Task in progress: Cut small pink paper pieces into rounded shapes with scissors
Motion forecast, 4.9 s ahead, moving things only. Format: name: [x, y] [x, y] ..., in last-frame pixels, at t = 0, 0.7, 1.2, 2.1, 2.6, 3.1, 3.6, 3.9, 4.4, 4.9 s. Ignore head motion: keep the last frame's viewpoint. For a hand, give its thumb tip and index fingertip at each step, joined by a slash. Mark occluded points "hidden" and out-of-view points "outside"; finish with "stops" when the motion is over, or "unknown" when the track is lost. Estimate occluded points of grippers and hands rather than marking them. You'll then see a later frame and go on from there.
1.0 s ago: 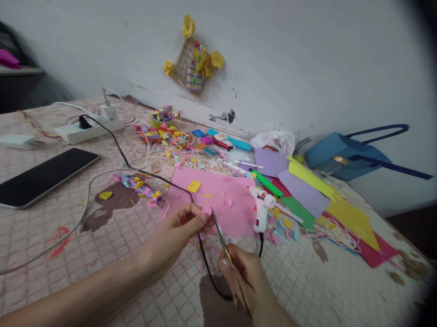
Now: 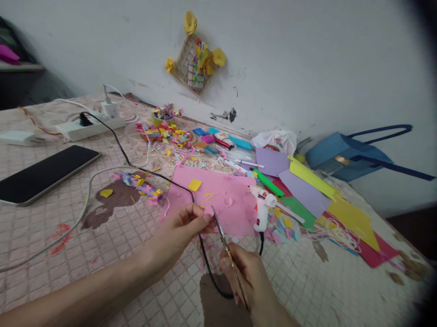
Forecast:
gold-handled scissors: [225, 243] [229, 246] [232, 249] [234, 255] [234, 257] [235, 257] [239, 252] [244, 234] [241, 234] [234, 245]
small pink paper piece: [209, 211] [210, 211] [210, 216] [207, 223] [207, 228] [207, 229] [208, 225] [218, 238] [222, 245] [225, 268]
left hand: [211, 216]/[208, 224] [213, 213]/[209, 223] [215, 219]/[207, 226] [212, 228]/[203, 229] [212, 234]/[204, 234] [211, 236]/[202, 234] [213, 229]/[203, 231] [223, 239]/[214, 246] [227, 246]/[219, 253] [227, 272]/[233, 273]
right hand: [218, 255]/[227, 274] [223, 255]/[232, 275] [228, 263]/[242, 279] [237, 271]/[248, 292] [233, 269]/[247, 292] [233, 269]/[249, 290] [246, 275]/[238, 284] [227, 250]/[224, 249] [225, 246]/[224, 252] [228, 276]/[231, 279]

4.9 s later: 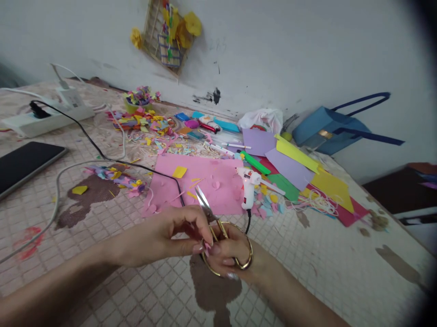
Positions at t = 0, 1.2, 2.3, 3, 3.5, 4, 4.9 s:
small pink paper piece: [206, 246] [195, 209] [188, 197] stops
left hand: [207, 249]/[213, 250] [201, 208]/[195, 217] [192, 198]/[188, 204] stops
right hand: [209, 253]/[214, 255] [212, 232]/[218, 246] [200, 239]/[212, 255] [202, 236]/[213, 254] [202, 238]/[212, 255] [203, 238]/[214, 254] [204, 238]/[217, 255]

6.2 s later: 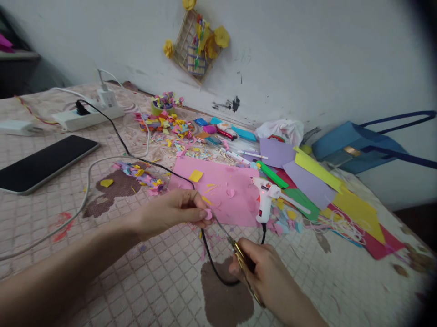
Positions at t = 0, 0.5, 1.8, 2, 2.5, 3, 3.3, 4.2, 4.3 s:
gold-handled scissors: [235, 245] [235, 246] [240, 246] [250, 229] [237, 231] [247, 224] [245, 225] [234, 243] [232, 242]
small pink paper piece: [208, 214] [207, 215] [206, 215] [211, 223] [219, 238] [225, 230] [224, 229] [209, 201] [209, 200]
left hand: [213, 216]/[207, 220] [211, 216]/[205, 220] [210, 217]/[205, 220] [217, 224]/[210, 227] [223, 239]/[217, 243] [231, 236]/[225, 238] [227, 233]/[223, 238] [211, 202]/[208, 207] [211, 201]/[207, 207]
right hand: [230, 261]/[244, 271] [234, 258]/[244, 272] [240, 262]/[247, 272] [235, 243]/[237, 248] [221, 242]/[224, 248] [228, 232]/[230, 242] [226, 233]/[229, 244] [230, 255]/[237, 275] [228, 256]/[237, 275]

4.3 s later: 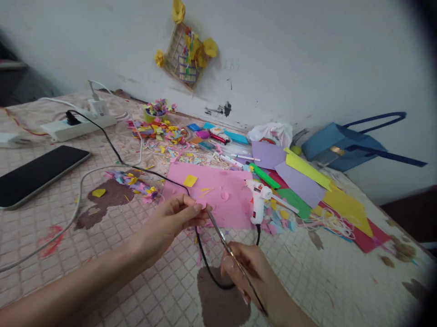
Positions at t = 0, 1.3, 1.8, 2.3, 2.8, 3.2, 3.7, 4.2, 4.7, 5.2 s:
left hand: [204, 206]/[201, 212] [208, 212]/[205, 219] [210, 212]/[205, 218] [210, 213]/[204, 219] stops
right hand: [222, 259]/[232, 278] [224, 252]/[232, 274] [225, 254]/[236, 274] [225, 255]/[238, 275] [226, 256]/[244, 277] [228, 264]/[237, 277] [227, 254]/[227, 276] [223, 250]/[223, 275] [218, 252]/[226, 275] [218, 251]/[230, 274]

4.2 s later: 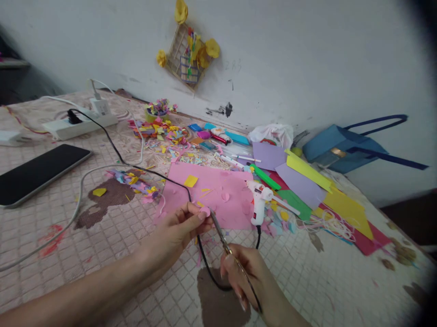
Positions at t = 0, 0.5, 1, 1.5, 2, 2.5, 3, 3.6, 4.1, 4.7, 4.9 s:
gold-handled scissors: [226, 247] [225, 246] [224, 246] [225, 246] [226, 247] [230, 247] [234, 251] [236, 251] [236, 251] [235, 250] [230, 249]
right hand: [223, 251]/[223, 276] [219, 253]/[226, 276] [219, 252]/[230, 275] [218, 252]/[229, 275] [220, 254]/[228, 276] [220, 256]/[237, 277] [230, 256]/[237, 281] [238, 259]/[245, 284] [234, 256]/[240, 283] [235, 257]/[246, 285] [235, 258]/[232, 283]

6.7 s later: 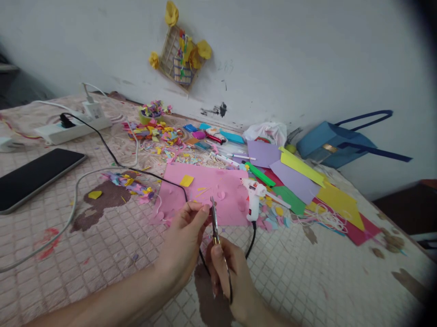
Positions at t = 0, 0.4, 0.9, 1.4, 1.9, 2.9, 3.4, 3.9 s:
gold-handled scissors: [216, 238] [216, 237] [217, 237] [240, 219] [241, 221] [230, 230] [233, 228] [234, 227]
small pink paper piece: [209, 209] [209, 208] [209, 208] [216, 224] [220, 229] [215, 243] stops
left hand: [212, 206]/[208, 211] [211, 206]/[208, 211] [213, 208]/[209, 213] [218, 222]/[214, 232] [220, 224]/[218, 233] [219, 243]/[219, 247] [222, 241]/[219, 245] [221, 242]/[217, 248]
right hand: [212, 242]/[210, 267] [213, 243]/[210, 267] [213, 243]/[209, 267] [224, 229]/[222, 237] [224, 229]/[226, 241] [215, 245]/[220, 252] [217, 238]/[219, 246] [222, 239]/[221, 248]

